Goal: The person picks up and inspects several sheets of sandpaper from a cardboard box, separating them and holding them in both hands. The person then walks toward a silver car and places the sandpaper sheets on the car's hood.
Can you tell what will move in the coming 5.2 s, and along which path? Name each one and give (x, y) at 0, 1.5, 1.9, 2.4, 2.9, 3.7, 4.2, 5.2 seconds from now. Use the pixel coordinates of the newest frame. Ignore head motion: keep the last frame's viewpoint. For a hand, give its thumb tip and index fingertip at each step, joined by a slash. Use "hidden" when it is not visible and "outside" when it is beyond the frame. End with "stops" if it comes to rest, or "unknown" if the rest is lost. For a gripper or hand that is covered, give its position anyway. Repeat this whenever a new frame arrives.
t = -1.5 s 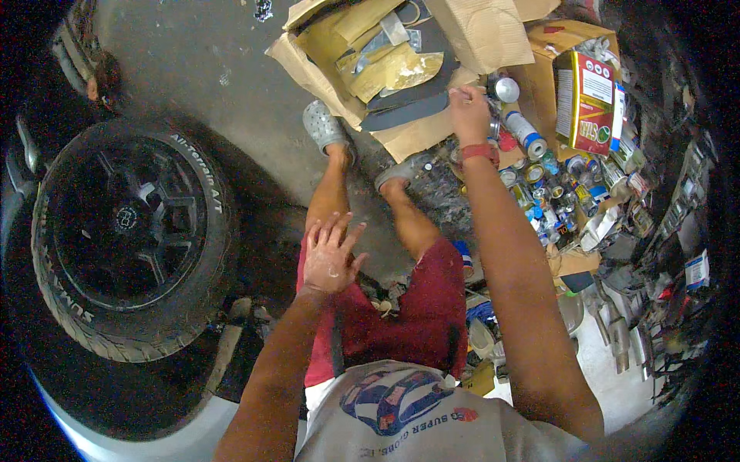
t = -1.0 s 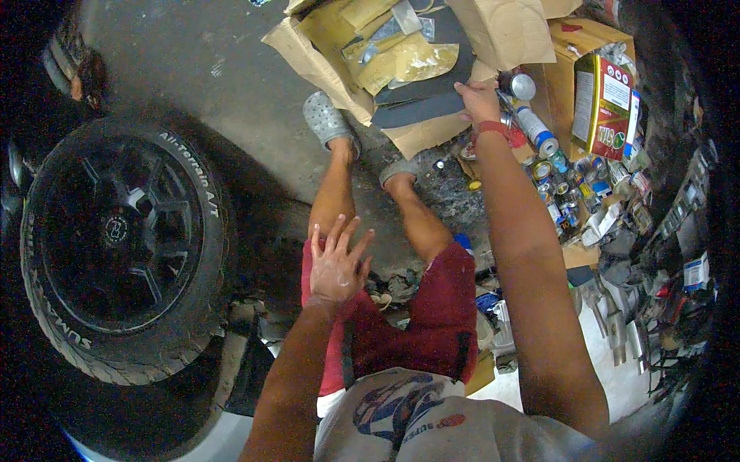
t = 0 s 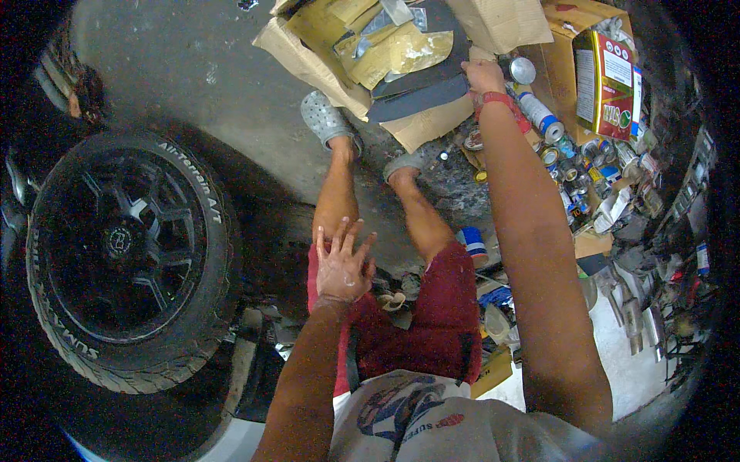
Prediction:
large yellow-backed sandpaper sheet: hidden hidden (362, 32) (354, 50) (481, 74) outside hidden hidden
black sandpaper sheet: (437, 73) (429, 72) (448, 59) (448, 59) hidden hidden hidden hidden
left hand: (373, 259)/(374, 237) (367, 264)/(368, 243) (367, 261)/(367, 240) (364, 262)/(364, 242) (370, 258)/(365, 236) outside unknown
right hand: (458, 65)/(464, 67) (452, 60)/(452, 57) (340, 68)/(343, 67) (387, 69)/(385, 67) (525, 131)/(514, 123) unknown

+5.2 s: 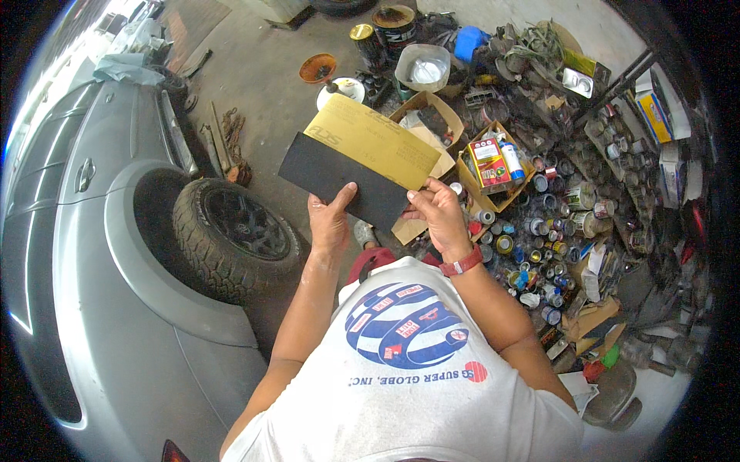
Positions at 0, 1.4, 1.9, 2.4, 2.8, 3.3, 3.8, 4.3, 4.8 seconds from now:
large yellow-backed sandpaper sheet: (360, 163) (372, 153) (373, 152) (377, 151) (383, 149) (375, 145) (387, 155) (372, 151) (379, 163)
left hand: (353, 185)/(336, 169) (372, 201)/(357, 196) (371, 199)/(356, 193) (374, 199)/(377, 200) (386, 204)/(382, 213) (384, 206)/(385, 216) (382, 201)/(391, 212) (347, 183)/(369, 185) (337, 181)/(354, 181)

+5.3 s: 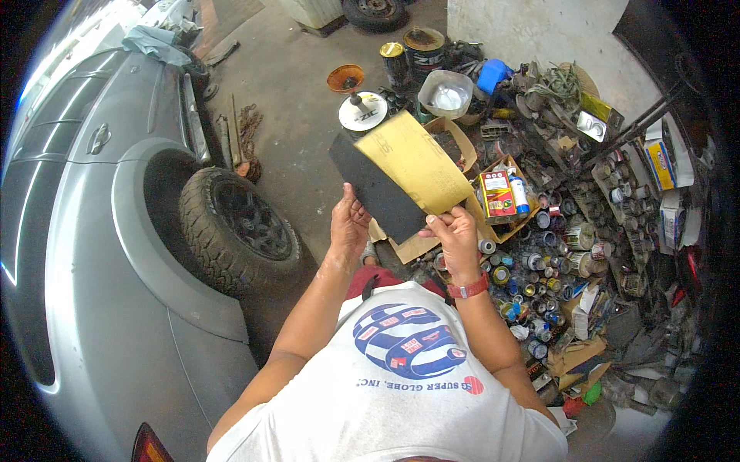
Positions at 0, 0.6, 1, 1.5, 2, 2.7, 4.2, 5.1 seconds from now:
large yellow-backed sandpaper sheet: (401, 176) (398, 187) (398, 188) (403, 194) (409, 191) (409, 179) (419, 250) (403, 247)
left hand: (347, 184)/(360, 191) (334, 176)/(354, 181) (323, 178)/(342, 181) (325, 192)/(340, 203) (378, 211)/(391, 222) (406, 233)/(411, 246) (395, 206)/(390, 205) (357, 183)/(358, 198)
right hand: (430, 217)/(427, 204) (433, 223)/(433, 209) (434, 227)/(433, 215) (438, 227)/(438, 213) (440, 221)/(441, 206) (434, 217)/(433, 205) (409, 219)/(412, 208) (454, 207)/(458, 174)

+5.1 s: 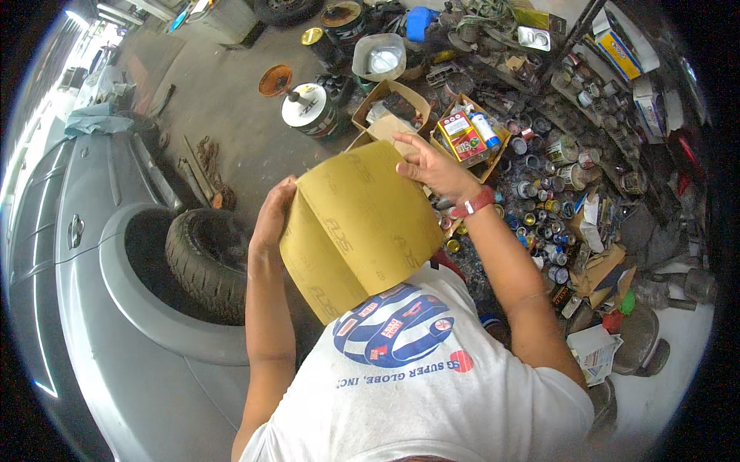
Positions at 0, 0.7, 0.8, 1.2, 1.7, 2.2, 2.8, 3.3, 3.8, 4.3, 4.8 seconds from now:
large yellow-backed sandpaper sheet: (362, 226) (385, 237) (386, 238) (386, 247) (376, 217) (375, 224) (392, 240) (400, 264) (445, 237) (443, 246) (389, 238)
small yellow-backed sandpaper piece: hidden hidden hidden hidden hidden hidden (325, 249) (332, 277) (302, 262) (351, 229) (357, 181)
left hand: (295, 181)/(302, 195) (323, 227)/(316, 208) (323, 229)/(321, 214) (327, 233)/(320, 213) (316, 212)/(305, 178) (316, 219)/(309, 186) (318, 264)/(301, 217) (321, 283)/(314, 253) (301, 270)/(284, 237) (340, 219)/(333, 199) (359, 234)/(370, 243)
right hand: (398, 169)/(397, 134) (431, 192)/(420, 189) (431, 196)/(420, 192) (434, 208)/(427, 201) (442, 175)/(429, 150) (439, 182)/(426, 159) (450, 199)/(438, 179) (446, 245)/(437, 229) (480, 239)/(481, 217) (471, 251)/(480, 236) (409, 242)/(416, 227)

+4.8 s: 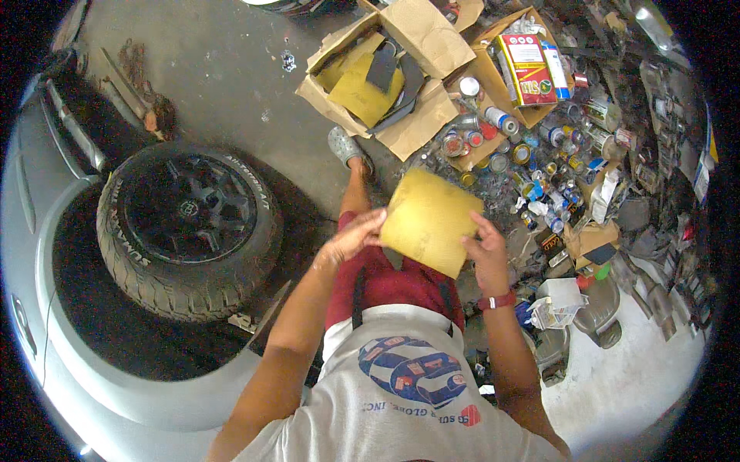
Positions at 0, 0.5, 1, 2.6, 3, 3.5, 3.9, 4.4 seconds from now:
large yellow-backed sandpaper sheet: (430, 222) (360, 195) (362, 184) stops
curled yellow-backed sandpaper sheet: (364, 92) (364, 92) (362, 83) (390, 57) stops
left hand: (385, 211)/(394, 211) (368, 222)/(368, 223) stops
right hand: (464, 241)/(471, 213) (417, 163)/(425, 148) (344, 135)/(339, 114) (395, 71)/(395, 56) (363, 122)/(366, 109) (367, 122)/(370, 111) (381, 130)/(384, 121) (413, 106)/(430, 108)

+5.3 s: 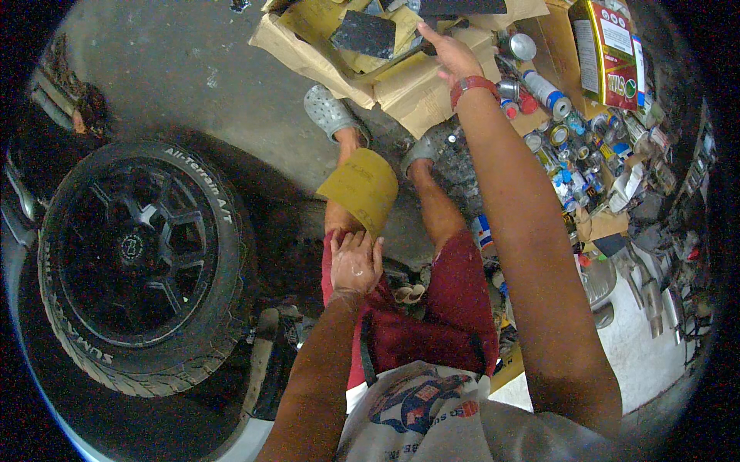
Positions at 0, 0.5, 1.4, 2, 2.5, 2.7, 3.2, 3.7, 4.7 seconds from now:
blue-gray sandpaper sheet: (399, 61) (395, 65) (402, 78) (422, 85) (420, 92) (420, 92) (423, 95) (408, 85) (381, 100)
black sandpaper sheet: hidden hidden (436, 37) (438, 42) (438, 42) (438, 42) (438, 42) (418, 48) (438, 60)
right hand: (419, 23)/(432, 38) (404, 38)/(433, 33) (424, 59)/(443, 50) (442, 81)/(455, 71) (451, 94)/(453, 37) (455, 94)/(447, 38) (459, 98)/(457, 44) (429, 57)/(424, 9) (350, 59)/(383, 11)

